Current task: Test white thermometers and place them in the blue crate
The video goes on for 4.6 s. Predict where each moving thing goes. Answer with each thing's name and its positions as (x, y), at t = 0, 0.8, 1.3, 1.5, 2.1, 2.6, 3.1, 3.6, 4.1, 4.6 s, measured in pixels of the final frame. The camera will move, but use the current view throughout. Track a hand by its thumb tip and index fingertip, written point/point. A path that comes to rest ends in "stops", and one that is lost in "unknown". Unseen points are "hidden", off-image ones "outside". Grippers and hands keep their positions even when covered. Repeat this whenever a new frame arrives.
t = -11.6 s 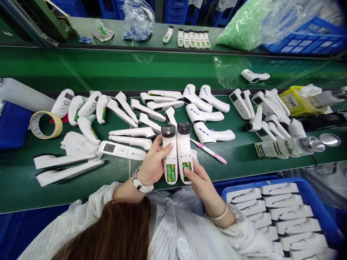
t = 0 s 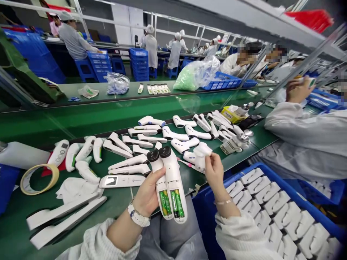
white thermometer with black tip: (160, 184) (167, 181) (166, 181) (170, 180) (170, 181) (172, 186) (176, 186) (167, 189) (171, 191) (171, 194)
white thermometer with black tip: (175, 183) (180, 181) (180, 181) (183, 175) (196, 185) (198, 190) (200, 187) (196, 192) (194, 193) (193, 197)
left hand: (167, 167)/(170, 163) (176, 169)/(176, 166) (175, 168)/(176, 164) (173, 167)/(176, 161) (161, 165)/(176, 162) (168, 170)/(170, 166) (168, 164)/(170, 155) (167, 171)/(177, 168) (164, 168)/(183, 165) (163, 171)/(185, 167)
right hand: (207, 156)/(205, 154) (209, 149)/(210, 149) (191, 178)/(189, 165) (180, 190)/(185, 162) (204, 187)/(192, 188) (208, 189)/(186, 180) (205, 195)/(191, 181) (194, 199)/(193, 181) (202, 189)/(191, 181) (197, 207)/(196, 181)

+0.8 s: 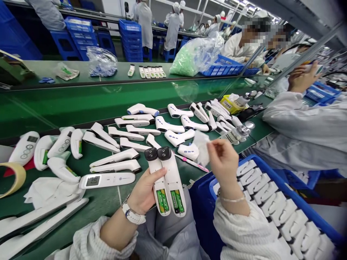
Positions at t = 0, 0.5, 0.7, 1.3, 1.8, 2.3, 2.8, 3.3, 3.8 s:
white thermometer with black tip: (158, 181) (156, 183) (161, 181) (160, 183) (162, 192) (168, 190) (157, 192) (161, 196) (160, 202)
white thermometer with black tip: (173, 181) (173, 182) (176, 175) (192, 189) (193, 195) (195, 191) (190, 194) (189, 196) (187, 203)
left hand: (168, 168)/(169, 164) (167, 168)/(168, 162) (165, 167)/(168, 157) (151, 163)/(168, 160) (158, 173)/(161, 165) (158, 164)/(162, 152) (157, 171)/(170, 167) (154, 169)/(177, 164) (151, 174)/(178, 167)
right hand: (208, 143)/(208, 144) (186, 179)/(183, 163) (172, 192)/(180, 159) (201, 191)/(186, 193) (204, 193)/(180, 183) (202, 201)/(186, 183) (188, 204)/(187, 181) (198, 191)/(186, 181) (191, 216)/(191, 182)

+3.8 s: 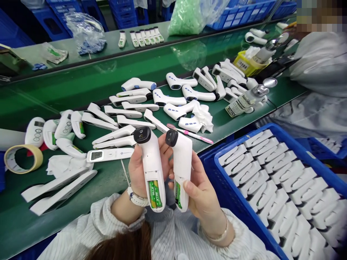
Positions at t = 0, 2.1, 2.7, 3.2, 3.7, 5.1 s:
white thermometer with display: (203, 79) (203, 79) (203, 79) (200, 75) (153, 143) (160, 165)
white thermometer with display: (209, 77) (209, 77) (209, 77) (207, 73) (172, 142) (179, 166)
left hand: (140, 142)/(172, 135) (181, 181)/(189, 169) unknown

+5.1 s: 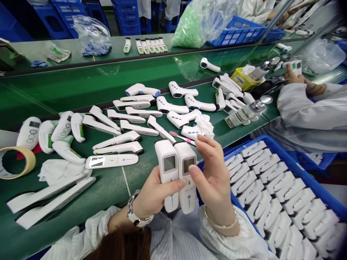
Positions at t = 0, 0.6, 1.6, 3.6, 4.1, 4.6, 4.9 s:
white wiping cloth: (204, 126) (206, 126) (243, 116) (163, 145) stops
white thermometer with display: (169, 175) (167, 174) (163, 176) hidden hidden (124, 159) (126, 163)
white thermometer with display: (187, 177) (185, 182) (181, 188) hidden hidden (140, 158) (141, 162)
white thermometer gun: (209, 66) (209, 66) (209, 66) (168, 67) (169, 74) (203, 85) (200, 90)
left hand: (186, 180)/(188, 167) (182, 181)/(183, 174) (178, 186)/(185, 166) unknown
right hand: (191, 165)/(196, 142) (207, 127)/(207, 125) (251, 113)/(246, 105) (171, 78)/(171, 74) (175, 79)/(177, 77) (202, 93)/(205, 88) (165, 157)/(158, 141)

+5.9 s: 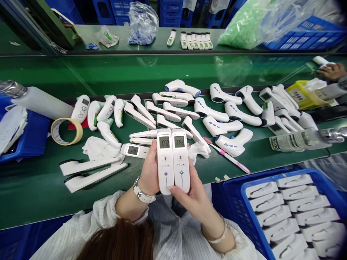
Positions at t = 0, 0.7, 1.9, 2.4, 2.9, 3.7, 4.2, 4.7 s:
white thermometer with display: (165, 161) (166, 161) (166, 160) (172, 160) (173, 164) (175, 164) (172, 157) (179, 159)
white thermometer with display: (181, 160) (180, 158) (177, 159) (186, 158) (189, 164) (189, 164) (197, 162) (200, 160)
left hand: (156, 139)/(185, 142) (161, 143)/(179, 140) (164, 145)/(175, 139) (178, 153)/(177, 144) (183, 156)/(181, 149) (186, 160)/(181, 151) (174, 148)/(174, 141) (177, 151)/(171, 135)
right hand: (172, 186)/(185, 153) (177, 179)/(188, 152) (176, 186)/(180, 160) (180, 181)/(183, 163) (181, 182)/(183, 172) (180, 182)/(182, 171) (188, 176)/(190, 167) (196, 179)/(197, 161)

